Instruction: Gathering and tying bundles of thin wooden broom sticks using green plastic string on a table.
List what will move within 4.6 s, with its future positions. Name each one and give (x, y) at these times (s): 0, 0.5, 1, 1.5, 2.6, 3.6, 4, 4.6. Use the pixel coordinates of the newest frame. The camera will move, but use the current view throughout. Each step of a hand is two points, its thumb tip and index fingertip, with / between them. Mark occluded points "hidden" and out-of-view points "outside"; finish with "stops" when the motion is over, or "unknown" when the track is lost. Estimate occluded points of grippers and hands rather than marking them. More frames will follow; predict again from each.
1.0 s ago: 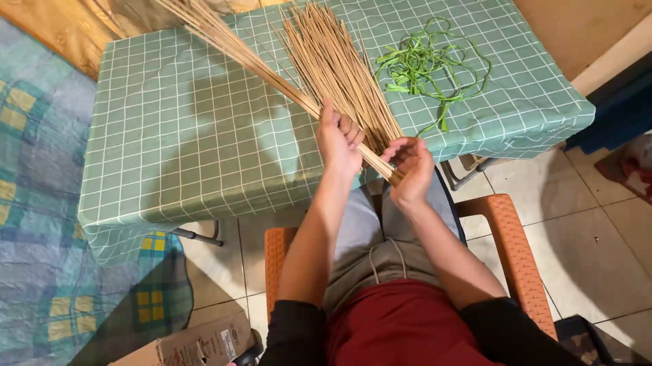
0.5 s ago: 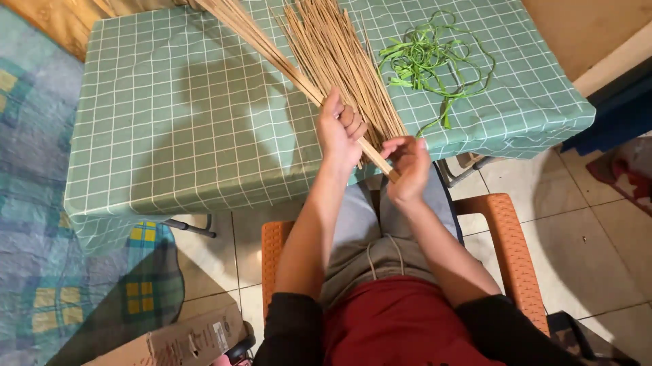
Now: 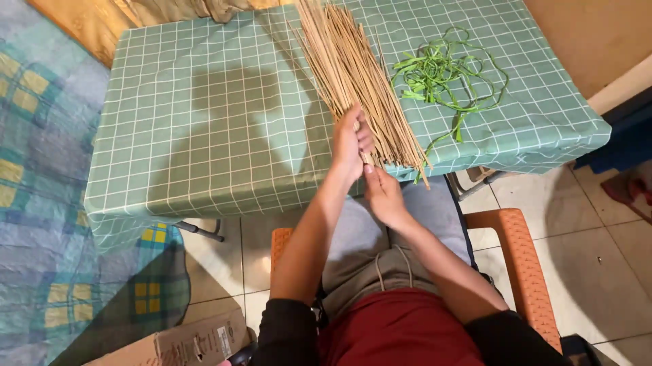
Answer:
small bundle of thin wooden sticks: (332, 73) (347, 67) (324, 73) (312, 75) (289, 84) (313, 91) (308, 90) (291, 77)
left hand: (359, 108)/(366, 124) (371, 150)/(385, 156) (327, 135)/(337, 146) (317, 133)/(326, 146) (319, 131)/(331, 147) (319, 133)/(337, 150) (315, 133)/(334, 150) (309, 133)/(326, 149)
right hand: (371, 166)/(367, 189) (372, 164)/(365, 185) (365, 168)/(363, 168) (390, 132)/(392, 136) (339, 185)/(341, 187) (345, 195)/(354, 181) (342, 193)/(349, 181) (401, 148)/(407, 149)

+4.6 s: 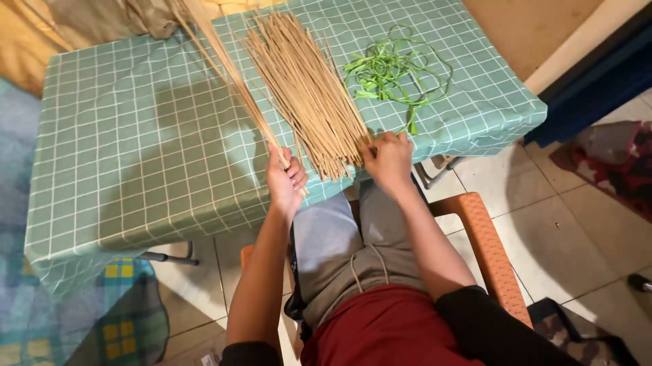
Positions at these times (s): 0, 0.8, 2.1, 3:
small bundle of thin wooden sticks: (239, 89) (257, 102) (258, 107) (274, 106)
left hand: (267, 145)/(287, 159) (277, 143)/(301, 150) (272, 141)/(291, 151) (284, 147)/(300, 163)
right hand: (362, 147)/(369, 147) (325, 166)/(324, 171) (304, 205)/(309, 203) (317, 198)/(324, 199)

